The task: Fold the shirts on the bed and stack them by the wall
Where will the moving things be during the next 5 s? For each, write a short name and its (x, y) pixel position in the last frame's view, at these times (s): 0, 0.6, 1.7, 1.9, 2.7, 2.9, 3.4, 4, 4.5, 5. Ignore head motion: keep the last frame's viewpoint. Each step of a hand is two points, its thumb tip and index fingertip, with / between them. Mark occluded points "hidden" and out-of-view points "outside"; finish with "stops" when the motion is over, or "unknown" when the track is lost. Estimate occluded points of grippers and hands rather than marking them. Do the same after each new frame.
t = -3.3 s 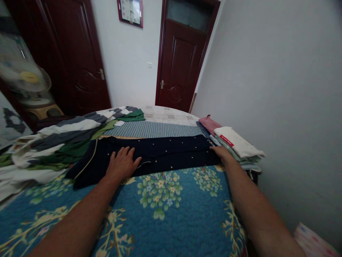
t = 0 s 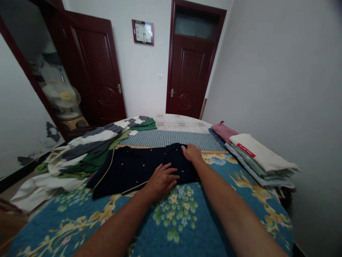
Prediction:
navy dotted collared shirt: (147, 167) (144, 166) (147, 167) (148, 166) (154, 166) (155, 167) (156, 168) (188, 168) (182, 168) (168, 167)
left hand: (175, 183)/(180, 179) (175, 185)/(180, 178) (171, 191)/(179, 184) (168, 190)/(177, 184) (145, 172)/(148, 168) (144, 171)/(147, 168) (145, 171)/(148, 168) (145, 165)/(141, 155) (145, 165)/(145, 160) (144, 165)/(144, 161)
right hand: (183, 146)/(188, 146) (183, 155)/(187, 151) (193, 169)/(200, 161) (195, 168)/(200, 161) (195, 158)/(196, 163) (193, 156)/(196, 163) unknown

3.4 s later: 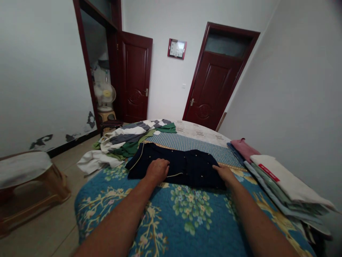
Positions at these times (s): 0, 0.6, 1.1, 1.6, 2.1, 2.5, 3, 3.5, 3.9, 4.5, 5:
navy dotted collared shirt: (176, 166) (205, 174) (200, 172) (186, 168) stops
left hand: (168, 167)/(169, 164) (169, 160)/(166, 152) (168, 161)/(167, 157) (168, 161)/(167, 157) (168, 162)/(167, 158) (168, 161)/(167, 154) (190, 189)/(196, 184) (191, 188)/(193, 186) (188, 180)/(188, 183) (186, 182)/(187, 183) (200, 171)/(202, 163)

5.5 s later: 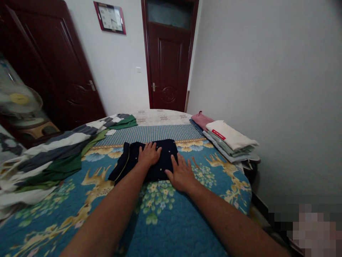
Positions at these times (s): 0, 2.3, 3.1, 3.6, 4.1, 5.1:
navy dotted collared shirt: (146, 161) (145, 162) (119, 164) (134, 153) (158, 159) (159, 167)
left hand: (161, 148)/(156, 144) (118, 176)/(123, 166) (117, 168)/(118, 167) (109, 162)/(117, 159) (122, 167)/(122, 161) (135, 165)/(131, 174)
right hand: (166, 171)/(172, 156) (159, 145)/(164, 145) (120, 186)/(119, 166) (139, 158)/(143, 150) (172, 157)/(174, 158) (183, 151)/(181, 147)

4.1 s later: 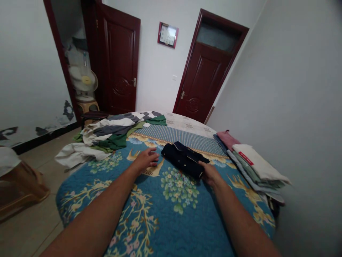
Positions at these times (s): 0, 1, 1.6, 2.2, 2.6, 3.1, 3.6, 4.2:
navy dotted collared shirt: (184, 159) (187, 166) (189, 164) (186, 165) (187, 166) (186, 165) stops
left hand: (160, 154)/(157, 150) (172, 157)/(165, 164) (175, 152)/(173, 154) (174, 154)/(173, 152) (179, 155)/(177, 157) (176, 153)/(173, 155) (174, 153)/(172, 152) (185, 167)/(180, 155)
right hand: (198, 162)/(199, 164) (208, 160)/(207, 157) (206, 157)/(205, 156) (203, 158)/(201, 160) (203, 158)/(200, 158) (202, 157)/(202, 157) (185, 163)/(189, 155) (186, 164)/(191, 155)

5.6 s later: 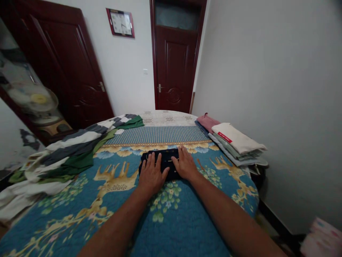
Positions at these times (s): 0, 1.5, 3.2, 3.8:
left hand: (167, 168)/(160, 155) (166, 174)/(157, 159) (141, 165)/(141, 155) (144, 165)/(144, 158)
right hand: (173, 158)/(179, 148) (176, 162)/(178, 148) (193, 144)/(190, 145) (180, 153)/(183, 150)

